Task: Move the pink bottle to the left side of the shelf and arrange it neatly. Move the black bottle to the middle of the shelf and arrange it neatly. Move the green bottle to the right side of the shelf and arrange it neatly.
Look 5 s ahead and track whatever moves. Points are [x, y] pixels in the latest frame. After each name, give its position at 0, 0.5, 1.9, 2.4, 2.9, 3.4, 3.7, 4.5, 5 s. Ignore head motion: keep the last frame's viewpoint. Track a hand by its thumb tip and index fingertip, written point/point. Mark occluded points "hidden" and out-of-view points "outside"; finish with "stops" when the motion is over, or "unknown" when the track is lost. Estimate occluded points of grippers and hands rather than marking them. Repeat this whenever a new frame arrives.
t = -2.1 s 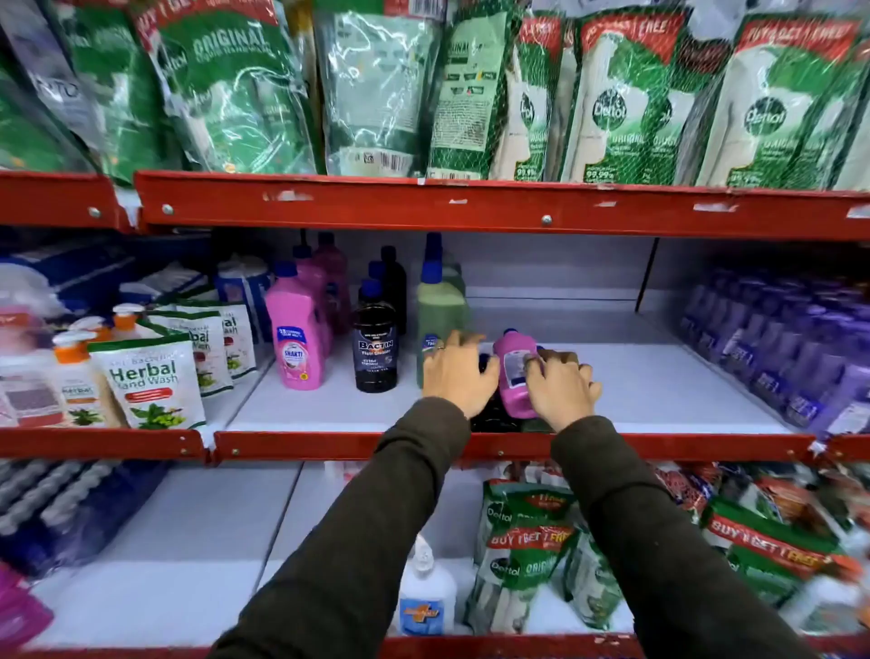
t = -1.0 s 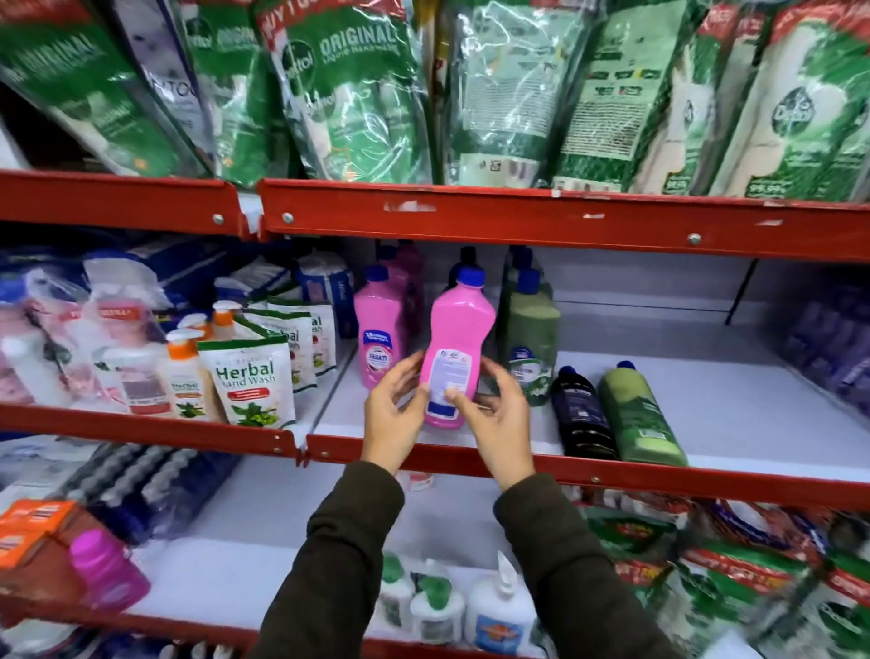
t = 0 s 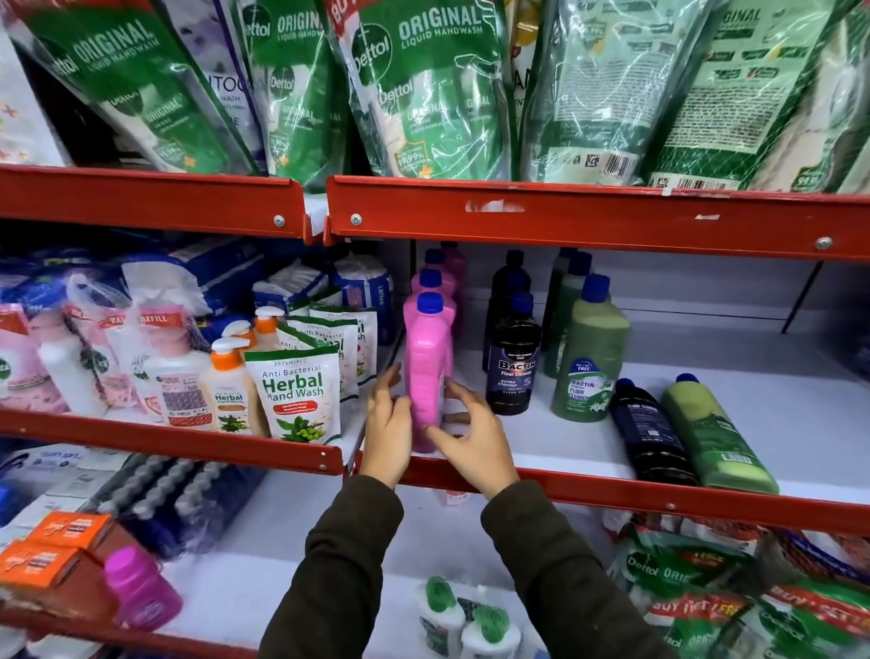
black bottle with blue cap: [650, 435] [650, 435] [669, 408] [568, 389] [527, 392] stops
green bottle with blue cap: [716, 436] [716, 436] [716, 436] [716, 436] [716, 436] [716, 436] [716, 436] [705, 432] [705, 399]
left hand: [405, 393]/[399, 361] [396, 397]/[400, 376] [655, 424]/[637, 408] [542, 418]/[535, 388] [491, 407]/[500, 396] [512, 410]/[504, 371] [489, 407]/[493, 383] [684, 417]/[660, 416] [684, 432]/[657, 399]
right hand: [417, 423]/[438, 377] [432, 421]/[445, 383] [689, 429]/[687, 409] [583, 417]/[594, 385] [543, 418]/[561, 393] [518, 432]/[536, 403] [528, 422]/[533, 392] [737, 441]/[736, 443] [717, 440]/[745, 395]

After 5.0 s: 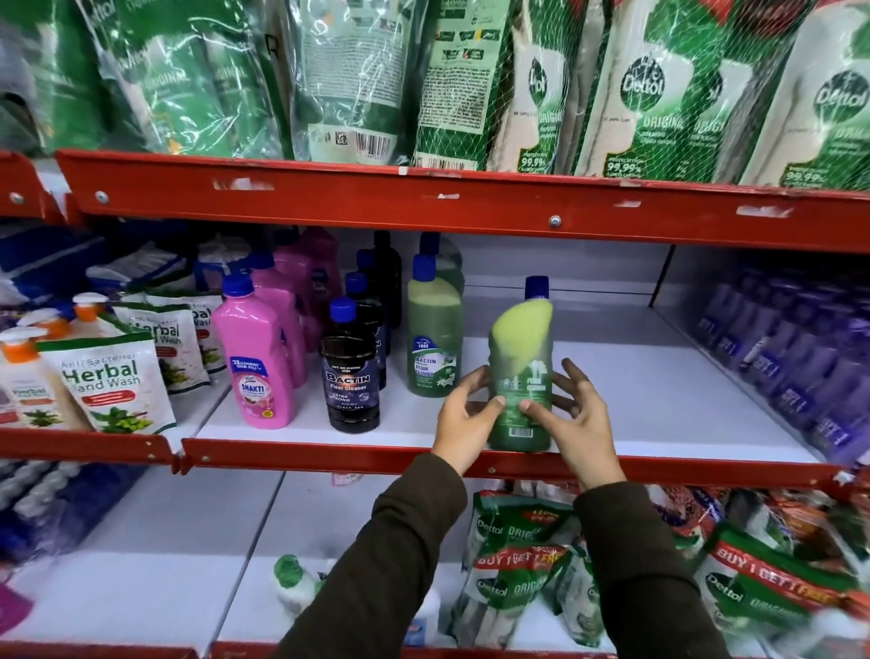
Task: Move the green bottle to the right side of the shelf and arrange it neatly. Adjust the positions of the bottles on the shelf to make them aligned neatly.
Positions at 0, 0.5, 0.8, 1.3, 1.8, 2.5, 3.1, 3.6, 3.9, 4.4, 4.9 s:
pink bottle with blue cap: [253, 355] [253, 355] [253, 355] [253, 355] [253, 355] [253, 355] [253, 355] [253, 355] [253, 355] [234, 365] [228, 368]
black bottle with blue cap: [349, 368] [349, 368] [349, 368] [349, 368] [349, 368] [349, 368] [341, 373] [336, 382] stops
green bottle with blue cap: [522, 368] [442, 363] [444, 362] [436, 363] [434, 363] [435, 373] stops
left hand: [499, 400]/[485, 371] [417, 400]/[408, 367] [415, 391]/[418, 392] [396, 381]/[418, 360] [367, 376]/[400, 354] [337, 403]/[360, 370] [276, 366]/[315, 346] [243, 393]/[282, 361] [169, 374]/[193, 341] [149, 369]/[211, 350] [131, 400]/[172, 371]
right hand: [525, 406]/[560, 364] [440, 409]/[467, 362] [446, 414]/[461, 368] [442, 408]/[453, 369] [484, 380]/[471, 355] [466, 414]/[473, 376] [379, 373]/[378, 351] [377, 412]/[368, 384] [265, 396]/[274, 364] [269, 379]/[264, 356] [292, 419]/[289, 393]

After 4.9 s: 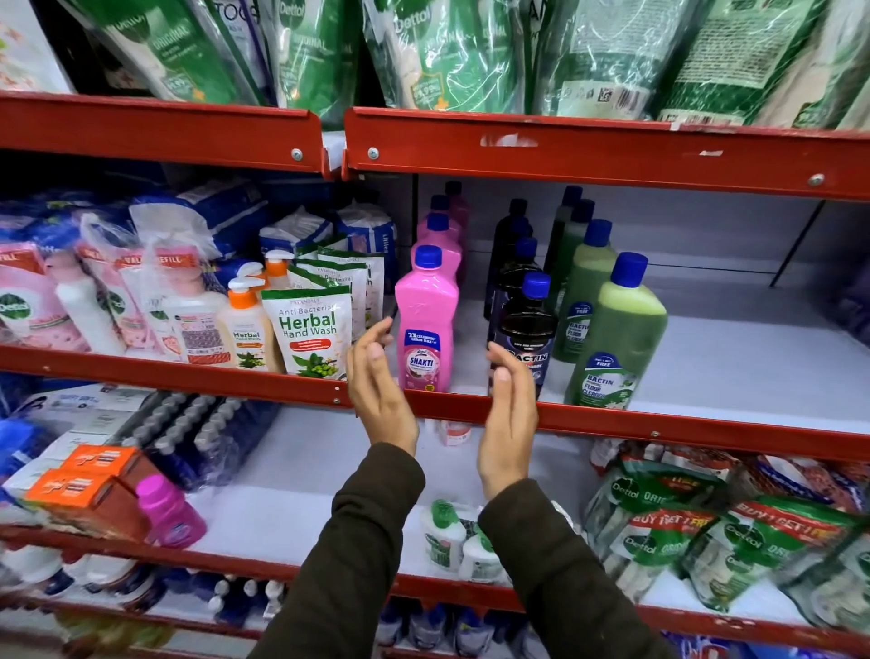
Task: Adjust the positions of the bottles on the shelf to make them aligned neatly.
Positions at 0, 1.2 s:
left hand: [369, 344]/[389, 321] [606, 368]/[580, 344]
right hand: [501, 371]/[490, 347] [654, 374]/[653, 350]

